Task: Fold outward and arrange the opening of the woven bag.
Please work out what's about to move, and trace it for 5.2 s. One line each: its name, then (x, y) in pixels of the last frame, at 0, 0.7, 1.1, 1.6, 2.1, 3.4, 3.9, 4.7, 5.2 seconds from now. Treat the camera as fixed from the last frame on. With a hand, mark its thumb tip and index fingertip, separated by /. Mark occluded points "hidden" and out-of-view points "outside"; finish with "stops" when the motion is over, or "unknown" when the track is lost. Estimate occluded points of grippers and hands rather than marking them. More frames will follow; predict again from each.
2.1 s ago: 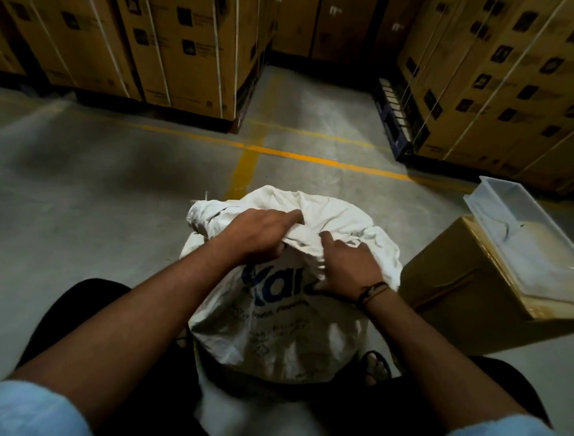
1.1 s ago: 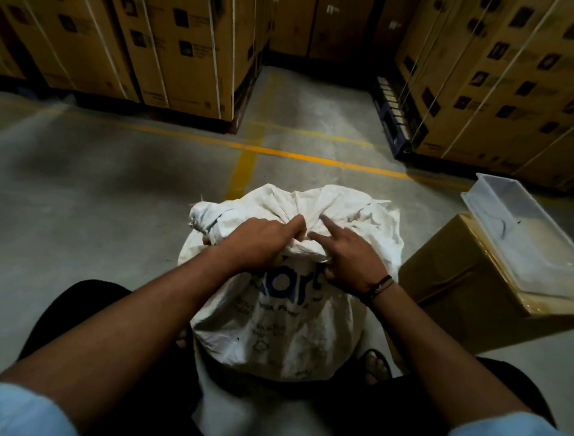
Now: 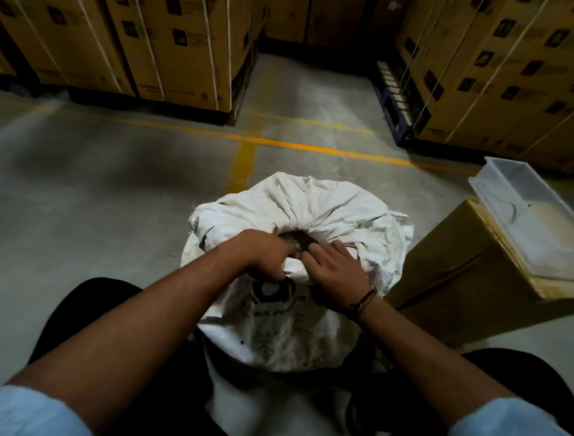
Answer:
white woven bag: (291, 274) (287, 274) (287, 271) (289, 270) (293, 275) (288, 277) (279, 283) (291, 287) (287, 292)
left hand: (284, 277)/(289, 261) (265, 266)/(283, 262) (272, 277)/(281, 276) (262, 264)/(279, 248) (330, 287)/(324, 249) (307, 237)/(328, 178) (318, 233)/(311, 238) (304, 209)/(307, 223) (292, 244)/(270, 214)
right hand: (316, 271)/(309, 259) (338, 280)/(337, 254) (318, 269)/(308, 233) (352, 245)/(335, 223) (324, 299)/(317, 235) (314, 249)/(327, 224) (315, 232)/(327, 205) (306, 236)/(309, 207) (334, 214)/(333, 219)

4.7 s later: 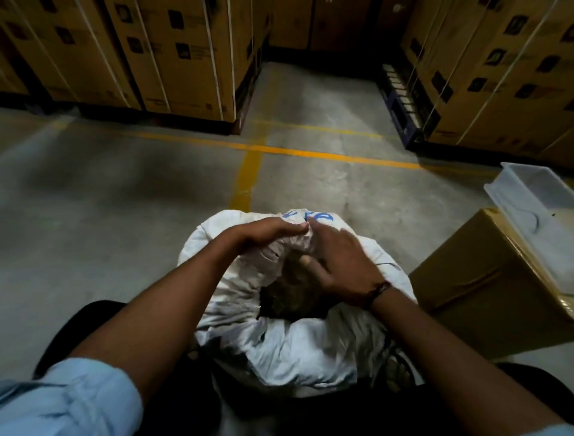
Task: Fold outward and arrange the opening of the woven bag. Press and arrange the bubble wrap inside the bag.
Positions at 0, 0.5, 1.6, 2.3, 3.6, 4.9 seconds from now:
left hand: (307, 226)/(311, 239) (295, 262)/(273, 229) (289, 254)/(301, 239) (278, 223)/(291, 229) (280, 265)/(273, 213) (301, 232)/(289, 224)
right hand: (310, 256)/(312, 223) (340, 228)/(339, 233) (293, 246)/(288, 214) (291, 250)/(280, 217) (278, 222)/(285, 235) (325, 248)/(364, 244)

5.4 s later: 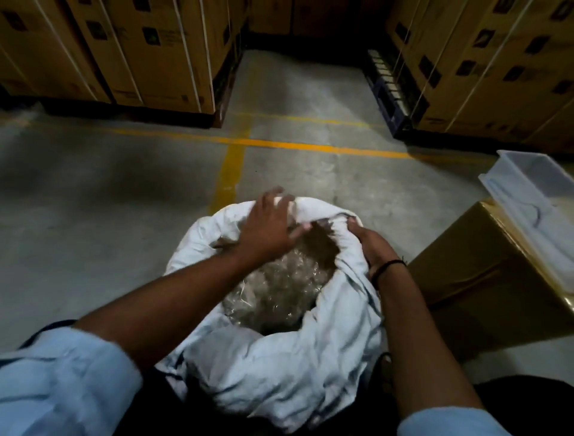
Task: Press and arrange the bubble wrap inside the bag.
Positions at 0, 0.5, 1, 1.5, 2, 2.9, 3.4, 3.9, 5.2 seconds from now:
white woven bag: (278, 319) (270, 327) (278, 335) (278, 334) (286, 333) (283, 323) (288, 318) (284, 321) (291, 322)
left hand: (309, 224)/(293, 209) (307, 313)/(301, 264) (321, 325)/(289, 240) (305, 271)/(313, 251) (347, 300)/(339, 251) (302, 311)/(298, 273) (298, 302)/(302, 272) (322, 288)/(321, 266) (243, 255)/(173, 260)
right hand: (347, 221)/(339, 235) (319, 245)/(340, 210) (335, 236)/(336, 211) (320, 327)/(323, 237) (348, 234)/(345, 223) (323, 346)/(310, 268) (343, 289)/(327, 265) (318, 305)/(316, 260) (220, 377)/(233, 277)

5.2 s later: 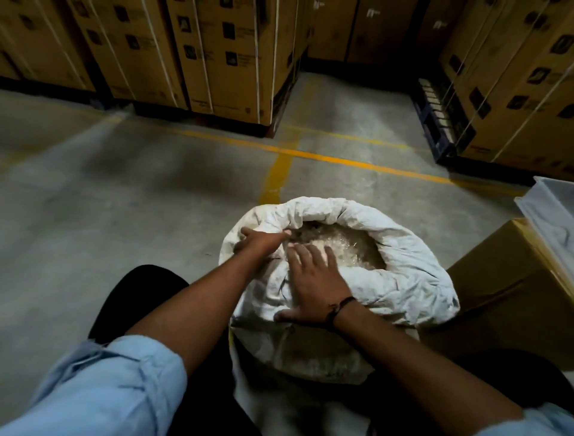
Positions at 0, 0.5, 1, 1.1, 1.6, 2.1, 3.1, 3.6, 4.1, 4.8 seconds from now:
white woven bag: (330, 289) (333, 286) (329, 285) (329, 286) (330, 287) (327, 286) (322, 290) (319, 289) (321, 290) (315, 286)
left hand: (296, 233)/(239, 231) (282, 208)/(293, 229) (256, 193)/(268, 207) (251, 197)/(266, 204) (292, 194)/(289, 154) (306, 266)/(326, 240) (290, 306)/(295, 277) (293, 314)/(288, 289) (330, 340)/(320, 289) (327, 332)/(337, 307)
right hand: (275, 314)/(291, 243) (260, 303)/(299, 239) (337, 273)/(333, 246) (307, 294)/(320, 247) (343, 267)/(340, 243) (316, 280)/(326, 260) (301, 317)/(313, 267) (348, 276)/(340, 259) (358, 307)/(350, 295) (367, 270)/(424, 301)

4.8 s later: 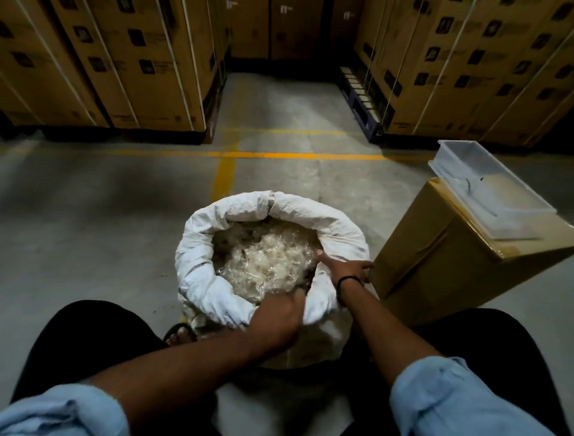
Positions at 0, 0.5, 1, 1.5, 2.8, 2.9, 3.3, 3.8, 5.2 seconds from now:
white woven bag: (272, 279) (268, 275) (284, 277) (286, 279) (280, 283) (283, 286) (282, 282) (281, 288) (275, 281)
clear bubble wrap: (267, 259) (267, 259) (267, 259) (267, 259) (267, 259) (267, 259) (283, 255) (278, 259) (278, 259)
left hand: (289, 319)/(295, 293) (316, 326)/(316, 313) (336, 243)/(325, 231) (322, 227)/(326, 201) (270, 196)/(261, 212) (270, 199)/(261, 214) (268, 265)/(267, 250) (297, 343)/(293, 308) (278, 345)/(269, 319)
right hand: (316, 252)/(372, 268) (330, 227)/(332, 236) (333, 224)/(353, 237) (336, 228)/(347, 214) (319, 218)/(320, 218) (324, 219)/(324, 221) (298, 237)/(294, 230) (329, 362)/(299, 302) (357, 260)/(352, 259)

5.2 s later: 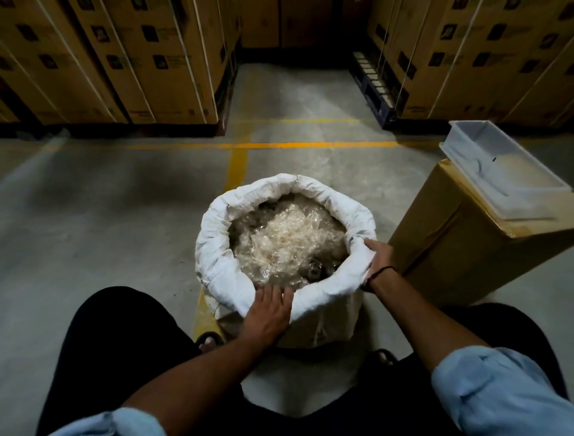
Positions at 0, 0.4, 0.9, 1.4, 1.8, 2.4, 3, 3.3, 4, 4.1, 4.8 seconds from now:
left hand: (289, 321)/(280, 298) (274, 250)/(239, 230) (246, 265)/(218, 240) (191, 259)/(186, 264) (246, 230)/(241, 201) (240, 194)/(232, 195) (244, 203)/(232, 189) (286, 278)/(288, 266) (278, 331)/(275, 315) (279, 315)/(279, 303) (276, 331)/(257, 318)
right hand: (364, 241)/(359, 241) (345, 239)/(387, 228) (352, 248)/(382, 240) (376, 242)/(385, 243) (331, 232)/(351, 205) (337, 208)/(347, 205) (334, 205)/(343, 191) (294, 307)/(296, 293) (295, 329)/(281, 290) (288, 352)/(284, 315) (289, 332)/(299, 310)

